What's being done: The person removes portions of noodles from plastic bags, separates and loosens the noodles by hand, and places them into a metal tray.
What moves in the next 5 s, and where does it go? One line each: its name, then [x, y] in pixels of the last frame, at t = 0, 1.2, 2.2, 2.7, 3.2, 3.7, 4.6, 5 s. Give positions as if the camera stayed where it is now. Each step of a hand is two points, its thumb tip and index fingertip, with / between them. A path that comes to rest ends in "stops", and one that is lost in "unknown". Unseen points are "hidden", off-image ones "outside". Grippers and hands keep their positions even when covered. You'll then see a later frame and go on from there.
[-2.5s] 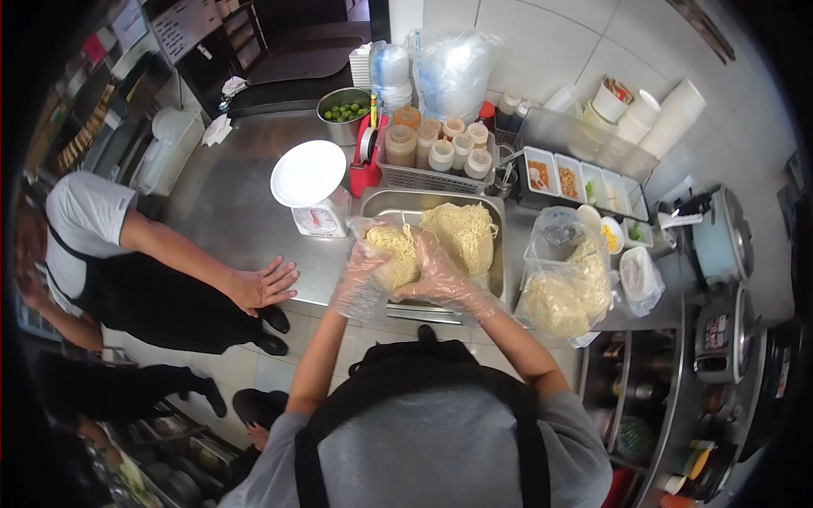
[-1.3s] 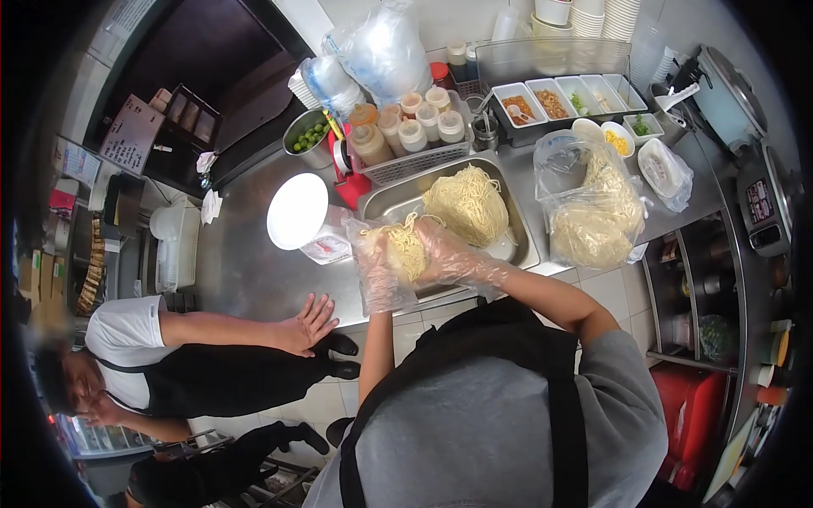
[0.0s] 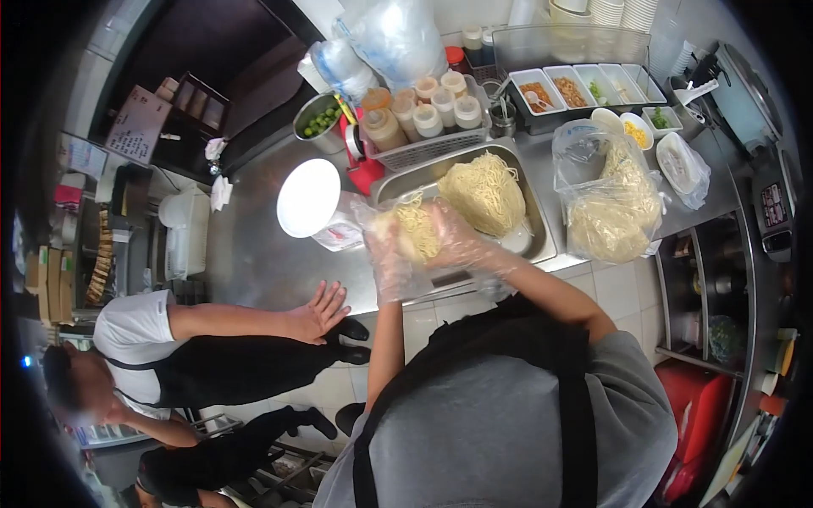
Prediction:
bunch of yellow noodles: [414, 230] [412, 232] [423, 223] [428, 232] [430, 226] [419, 227] [418, 230] [412, 241]
left hand: [395, 219]/[377, 217] [400, 253]/[381, 227] [389, 219]/[406, 207] [399, 223]/[414, 216] [411, 236]/[411, 229] [395, 225]/[396, 224] [417, 237]/[397, 222] [413, 262]/[387, 236]
right hand: [424, 262]/[419, 208] [442, 279]/[423, 198] [446, 271]/[451, 197] [441, 268]/[430, 207] [441, 260]/[436, 201] [433, 264]/[424, 206] [414, 245]/[417, 211] [437, 274]/[429, 211]

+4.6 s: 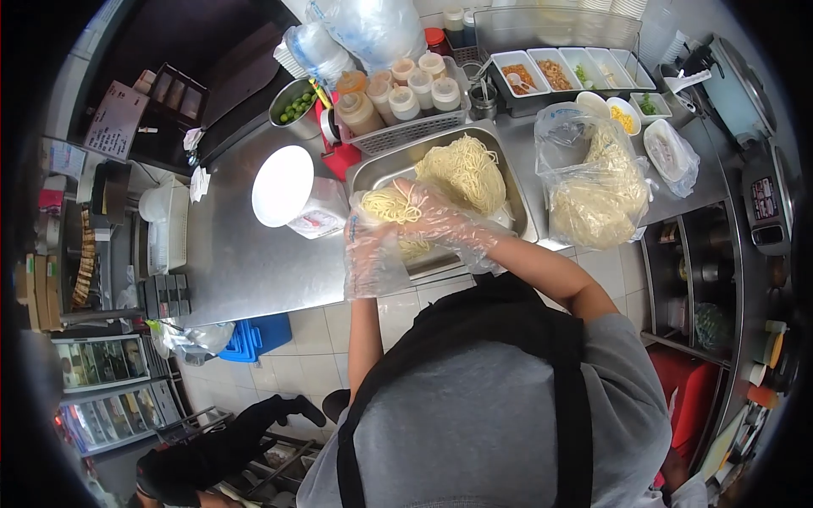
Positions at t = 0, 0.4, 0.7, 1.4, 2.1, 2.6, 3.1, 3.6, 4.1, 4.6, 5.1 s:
bunch of yellow noodles: [394, 216] [388, 228] [391, 217] [383, 210] [381, 214] [388, 211] [395, 206] [385, 220] [381, 232] [395, 198] [394, 197]
left hand: [393, 224]/[372, 209] [390, 248]/[363, 222] [391, 228]/[371, 213] [410, 266]/[379, 243] [399, 250]/[380, 219] [398, 243]/[380, 212] [423, 232]/[389, 225] [385, 230]/[381, 209] [343, 219]/[350, 188] [376, 191]/[365, 174] [396, 208]/[388, 190]
right hand: [389, 233]/[391, 197] [414, 261]/[404, 197] [412, 253]/[402, 194] [404, 237]/[380, 185] [394, 238]/[370, 194] [399, 230]/[378, 190] [398, 234]/[372, 194] [402, 230]/[374, 190] [405, 248]/[378, 198] [406, 247]/[400, 166] [407, 243]/[402, 171]

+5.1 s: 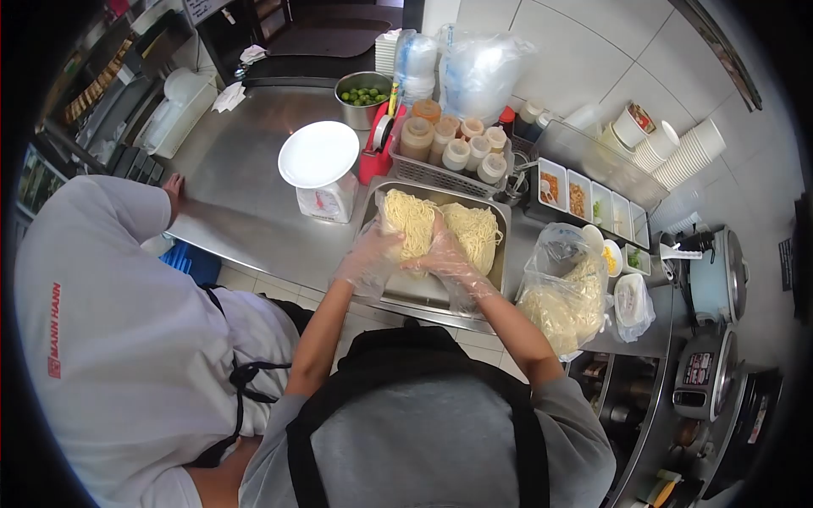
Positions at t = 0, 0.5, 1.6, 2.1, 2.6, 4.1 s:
bunch of yellow noodles: [408, 225] [406, 232] [415, 247] [405, 250] [416, 233] [418, 249]
left hand: [402, 235]/[400, 216] [398, 225]/[404, 220] [409, 258]/[410, 245] [395, 253]/[402, 253] [405, 251]/[410, 228] [410, 247]/[421, 248]
right hand: [401, 269]/[427, 209] [406, 255]/[426, 211] [428, 250]/[420, 239] [406, 277]/[413, 236] [418, 281]/[432, 223] [427, 255]/[424, 236]

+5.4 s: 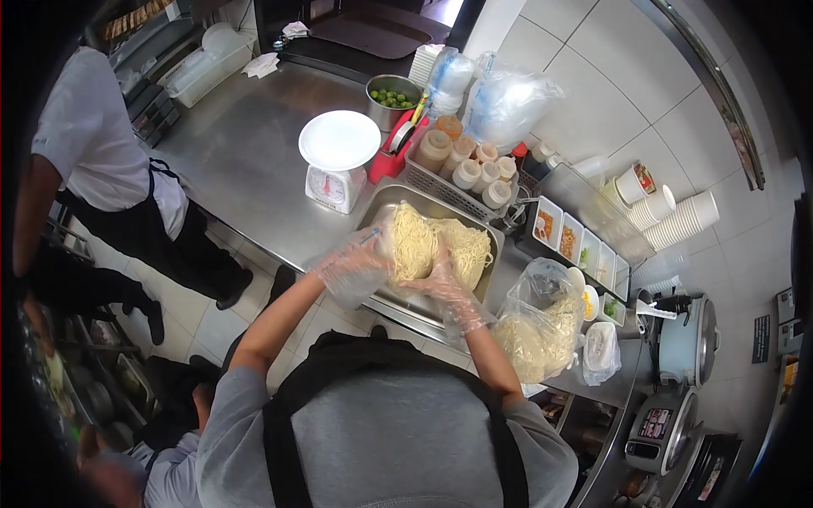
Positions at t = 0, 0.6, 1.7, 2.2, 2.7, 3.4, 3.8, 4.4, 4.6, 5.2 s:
left hand: [393, 273]/[388, 223] [406, 265]/[403, 226] [389, 240]/[394, 208] [394, 229]/[391, 214] [382, 225]/[382, 208] [390, 247]/[386, 212] [398, 233]/[397, 211] [393, 251]/[394, 241] [386, 263]/[388, 259] [379, 250]/[397, 255]
right hand: [399, 287]/[441, 226] [412, 271]/[428, 224] [415, 246]/[409, 212] [419, 246]/[421, 216] [417, 256]/[429, 218] [419, 247]/[429, 222] [418, 249]/[416, 214] [428, 226]/[428, 205] [421, 225]/[419, 206] [411, 261]/[420, 235]

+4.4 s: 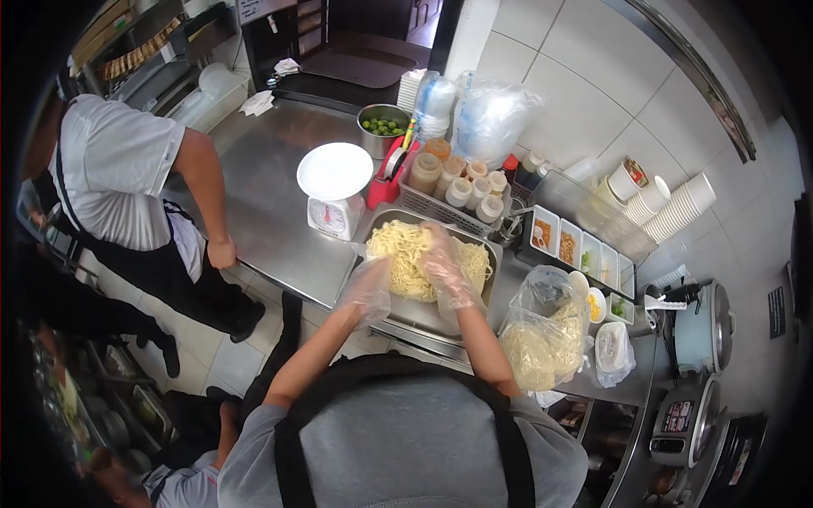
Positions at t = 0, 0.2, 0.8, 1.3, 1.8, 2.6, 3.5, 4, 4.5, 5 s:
bunch of yellow noodles: [403, 257] [402, 256] [398, 263] [399, 265] [394, 262] [399, 264] [397, 270] [405, 278] [400, 278] [403, 269]
left hand: [391, 271]/[393, 262] [389, 284]/[391, 280] [380, 272]/[398, 275] [379, 251]/[406, 248] [376, 250]/[403, 245] [375, 254]/[398, 249] [374, 276]/[380, 279] [388, 261]/[386, 251] [400, 267]/[396, 261] [399, 271]/[396, 259]
right hand: [424, 245]/[422, 225] [419, 245]/[416, 227] [410, 279]/[416, 254] [398, 274]/[411, 245] [408, 293]/[404, 250] [399, 310]/[395, 258] [388, 313]/[420, 256] [414, 290]/[410, 279] [399, 296]/[399, 284] [402, 305]/[430, 250]

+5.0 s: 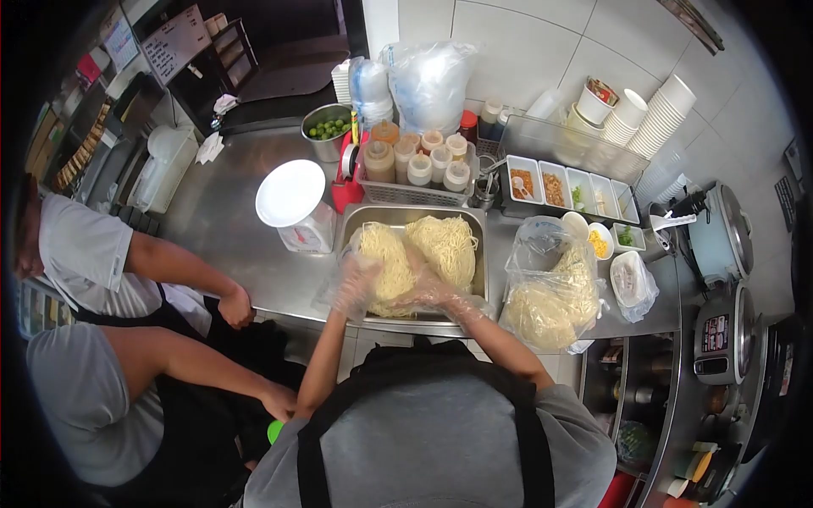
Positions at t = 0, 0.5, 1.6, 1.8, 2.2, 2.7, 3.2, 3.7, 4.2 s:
left hand: [382, 268]/[378, 257] [389, 278]/[382, 259] [380, 239]/[378, 242] [386, 234]/[392, 243] [358, 227]/[366, 234] [383, 270]/[372, 259] [364, 248]/[356, 240] [362, 278]/[348, 264] [386, 292]/[366, 262]
right hand: [393, 303]/[405, 239] [388, 289]/[399, 249] [392, 306]/[404, 242] [393, 305]/[408, 244] [398, 286]/[396, 235] [396, 312]/[398, 249] [397, 296]/[397, 240] [393, 306]/[395, 245] [385, 296]/[388, 234]

